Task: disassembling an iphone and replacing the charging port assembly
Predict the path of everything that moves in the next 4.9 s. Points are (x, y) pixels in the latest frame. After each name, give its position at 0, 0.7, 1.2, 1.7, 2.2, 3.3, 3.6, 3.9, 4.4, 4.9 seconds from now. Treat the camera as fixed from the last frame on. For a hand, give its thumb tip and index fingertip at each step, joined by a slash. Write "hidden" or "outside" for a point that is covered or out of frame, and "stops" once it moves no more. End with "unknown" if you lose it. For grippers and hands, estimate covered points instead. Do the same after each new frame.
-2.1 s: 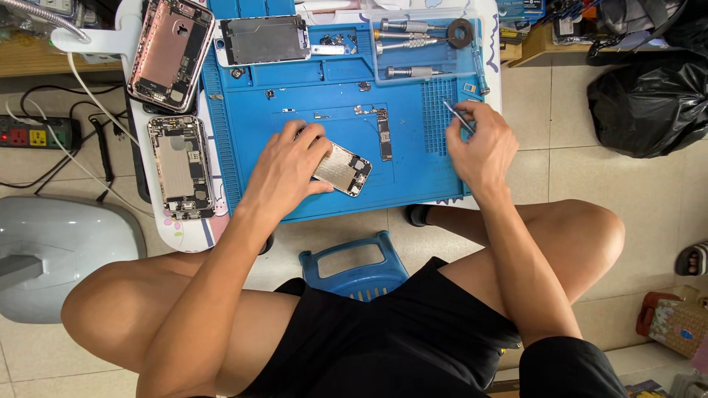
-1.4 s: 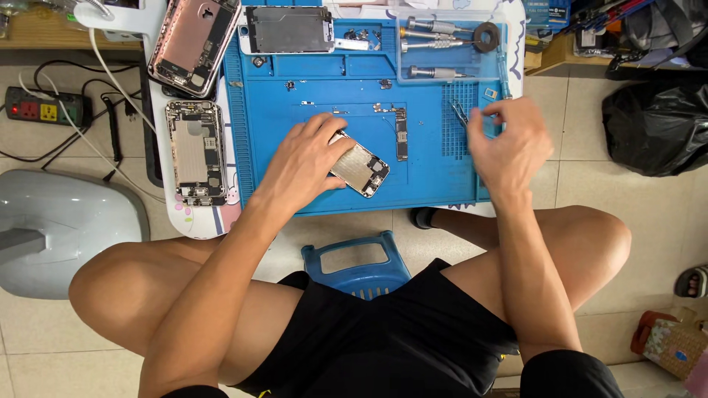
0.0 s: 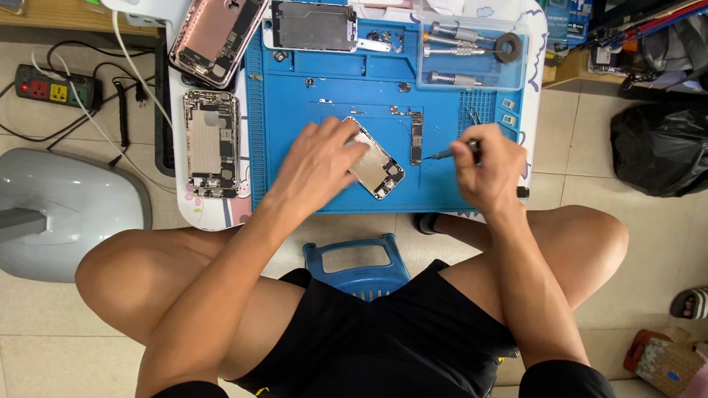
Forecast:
light blue precision screwdriver: (451, 151) (426, 165) (429, 151) (401, 140) (398, 141) (380, 144) (382, 143) (382, 143) (383, 144) hidden
left hand: (348, 177)/(360, 155) (374, 191)/(379, 144) (376, 186)/(376, 158) (374, 186)/(375, 158) (373, 186)/(373, 158) (371, 188)/(373, 159) (371, 186)/(374, 159) (370, 189)/(373, 159) (371, 185)/(375, 155) (377, 185)/(378, 156)
right hand: (451, 144)/(463, 142) (415, 157)/(426, 158) (416, 144)/(426, 142) (393, 135)/(399, 130) (389, 136)/(397, 134) (383, 140)/(377, 136) (386, 136)/(383, 132) (385, 137)/(387, 136) (388, 140)/(393, 141) (381, 137)/(394, 142)

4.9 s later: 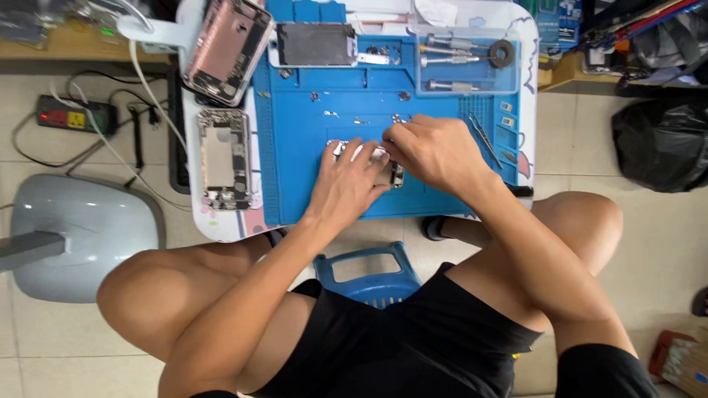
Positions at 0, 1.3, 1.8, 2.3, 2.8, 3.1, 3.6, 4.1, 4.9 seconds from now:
right hand: (388, 142)/(401, 146) (392, 136)/(394, 132) (396, 141)/(397, 137) (398, 143)/(418, 144) (388, 141)/(401, 146) (391, 143)/(391, 136) (391, 141)/(390, 137) (390, 142)/(391, 141) (397, 136)/(402, 131)

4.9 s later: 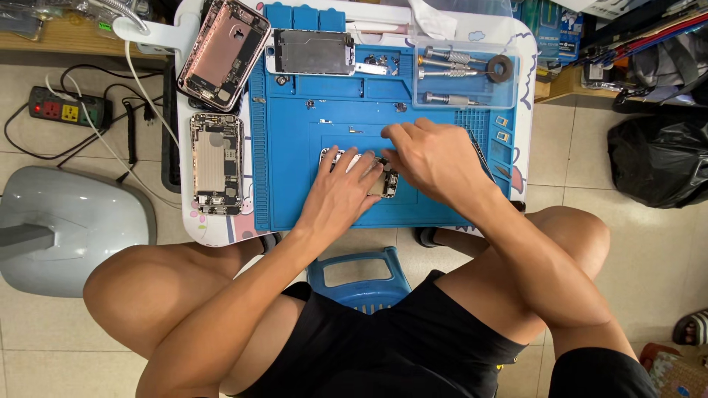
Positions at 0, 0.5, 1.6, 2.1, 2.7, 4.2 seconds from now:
light blue precision screwdriver: hidden hidden hidden hidden (379, 154) (393, 151)
right hand: (390, 149)/(395, 144) (387, 156)/(388, 159) (388, 154)/(394, 157) (381, 153)/(386, 147) (381, 149)/(386, 150) (392, 151)/(391, 140)

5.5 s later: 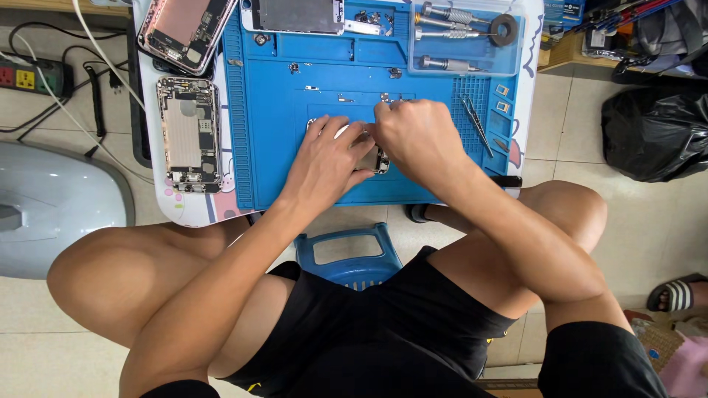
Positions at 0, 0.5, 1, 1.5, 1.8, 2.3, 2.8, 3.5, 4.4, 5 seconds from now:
light blue precision screwdriver: hidden hidden (375, 130) (376, 130) (380, 129) (380, 128) (384, 129) (404, 125) (474, 175) (458, 172)
left hand: (369, 175)/(371, 144) (367, 174)/(370, 144) (369, 174)/(371, 144) (370, 173)/(370, 144) (368, 174)/(371, 143) (368, 174)/(371, 143) (369, 174)/(369, 144) (368, 173)/(371, 143) (369, 165)/(376, 128) (399, 207)/(407, 176)
right hand: (381, 122)/(390, 122) (378, 125)/(387, 131) (378, 123)/(385, 117) (380, 124)/(386, 117) (383, 131)/(384, 115) (386, 131)/(384, 115) (391, 135)/(387, 123) (398, 130)/(398, 117) (466, 171)/(479, 165) (453, 169)/(463, 164)

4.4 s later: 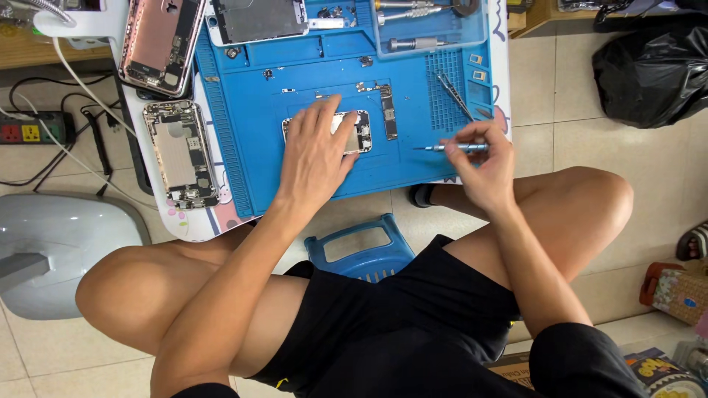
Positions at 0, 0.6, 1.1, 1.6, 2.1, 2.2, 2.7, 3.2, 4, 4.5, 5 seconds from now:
metal tweezers: (455, 96) (455, 96) (455, 96) (455, 96) (455, 96) (455, 96) (455, 96) (468, 92) (499, 95) (448, 140) (436, 152)
light blue precision screwdriver: (456, 147) (441, 147) (439, 145) (441, 145) (471, 125) (464, 125) (393, 150) (343, 118) hidden hidden hidden
left hand: (352, 155)/(352, 118) (391, 191)/(392, 160) (393, 189)/(396, 150) (395, 190)/(398, 148) (395, 191)/(399, 149) (400, 193)/(400, 150) (388, 141)/(396, 140) (354, 120)/(355, 110) (329, 137)/(328, 129) (358, 154)/(352, 125) (353, 153)/(348, 127)
right hand: (447, 145)/(458, 136) (435, 144)/(444, 138) (436, 143)/(444, 136) (435, 142)/(446, 132) (478, 114)/(476, 114) (464, 123)/(464, 115) (414, 141)/(409, 135) (472, 101)/(474, 99) (493, 97)/(492, 86) (425, 138)/(425, 133) (417, 149)/(413, 145)

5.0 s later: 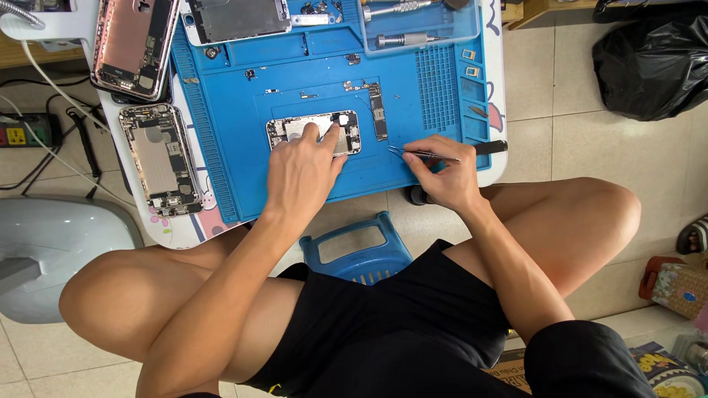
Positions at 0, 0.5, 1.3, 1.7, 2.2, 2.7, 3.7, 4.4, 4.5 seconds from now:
metal tweezers: (426, 155) (425, 155) (427, 151) (443, 143) (438, 90) (404, 94) stops
light blue precision screwdriver: hidden hidden hidden hidden (346, 162) (340, 131) (377, 125) (411, 71) (401, 83)
left hand: (341, 157)/(334, 129) (343, 155)/(335, 129) (342, 156)/(334, 130) (342, 158)/(334, 130) (345, 134)/(355, 101) (327, 117)/(291, 81) (319, 116)/(327, 135) (322, 128)/(314, 111) (324, 143)/(322, 122)
right hand: (406, 152)/(403, 147) (408, 150)/(402, 148) (407, 145)/(403, 144) (417, 137)/(417, 133) (440, 111)/(436, 92) (414, 124)/(402, 99) (387, 122)/(383, 117) (419, 57)/(419, 57) (402, 68)/(401, 69)

